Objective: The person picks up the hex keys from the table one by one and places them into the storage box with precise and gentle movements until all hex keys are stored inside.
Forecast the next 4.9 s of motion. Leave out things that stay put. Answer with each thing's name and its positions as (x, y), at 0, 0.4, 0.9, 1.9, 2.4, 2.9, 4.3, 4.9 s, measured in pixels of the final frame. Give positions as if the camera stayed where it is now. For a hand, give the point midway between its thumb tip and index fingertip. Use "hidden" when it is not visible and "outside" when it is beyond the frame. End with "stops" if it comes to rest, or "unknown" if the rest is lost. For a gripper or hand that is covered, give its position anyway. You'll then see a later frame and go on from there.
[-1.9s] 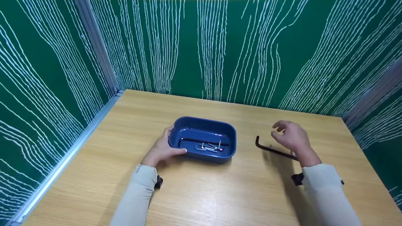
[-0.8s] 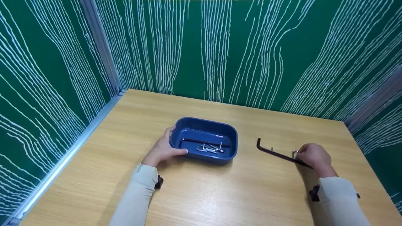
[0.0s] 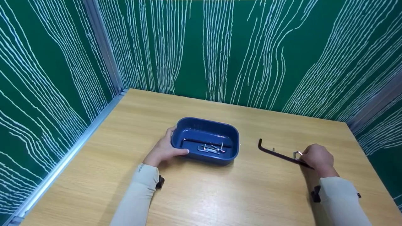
small silver hex key: (300, 153) (293, 146) (284, 139) (250, 130) (232, 130) (220, 134) (215, 136) (216, 138)
right hand: (309, 156) (302, 149) (293, 141) (259, 131) (242, 131) (230, 135) (226, 136) (227, 136)

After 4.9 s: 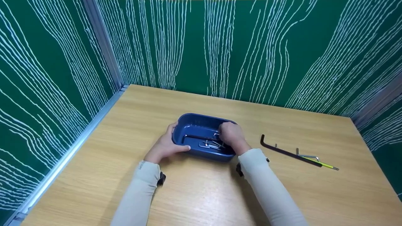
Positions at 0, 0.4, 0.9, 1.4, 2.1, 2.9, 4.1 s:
right hand: (229, 132) (230, 132) (227, 131) (225, 126) (239, 124) (280, 133) (313, 153)

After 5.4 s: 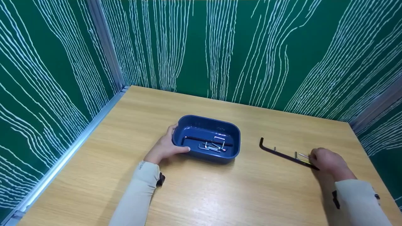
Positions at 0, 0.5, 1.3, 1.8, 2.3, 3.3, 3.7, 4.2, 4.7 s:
thin silver hex key: (305, 156) (304, 148) (289, 142) (276, 137) (257, 131) (222, 133) (215, 137) (213, 141) (214, 143)
right hand: (318, 159) (314, 152) (303, 144) (289, 139) (269, 133) (236, 133) (228, 137) (226, 139) (226, 141)

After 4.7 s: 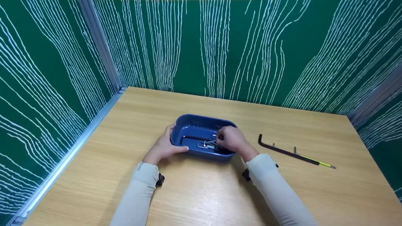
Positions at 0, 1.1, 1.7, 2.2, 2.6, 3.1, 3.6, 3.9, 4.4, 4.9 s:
right hand: (225, 138) (226, 141) (226, 141) (225, 140) (224, 138) (222, 135) (224, 132) (228, 130) (237, 127) (253, 126)

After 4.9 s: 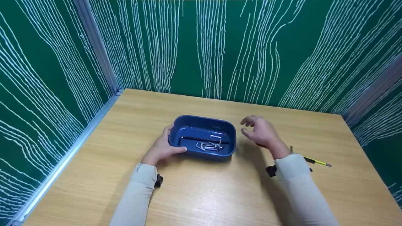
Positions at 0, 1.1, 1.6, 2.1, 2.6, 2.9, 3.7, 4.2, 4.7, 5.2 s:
long yellow hex key: (311, 159) (311, 159) (311, 159) (311, 159) (311, 160) (311, 160) (311, 159) (309, 153) (301, 147) (292, 143)
right hand: (250, 126) (293, 135) (309, 144) (319, 156) (323, 161) (324, 161) (325, 162) (324, 155) (316, 148) (308, 145)

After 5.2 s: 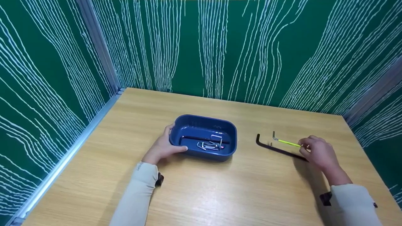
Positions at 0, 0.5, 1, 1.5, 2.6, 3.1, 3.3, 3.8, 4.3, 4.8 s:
long yellow hex key: (293, 144) (281, 140) (270, 136) (257, 133) (229, 131) (218, 133) (213, 133) (207, 136) (207, 138) (207, 141)
right hand: (308, 146) (296, 141) (284, 137) (272, 134) (244, 131) (233, 132) (228, 132) (222, 135) (221, 137) (221, 139)

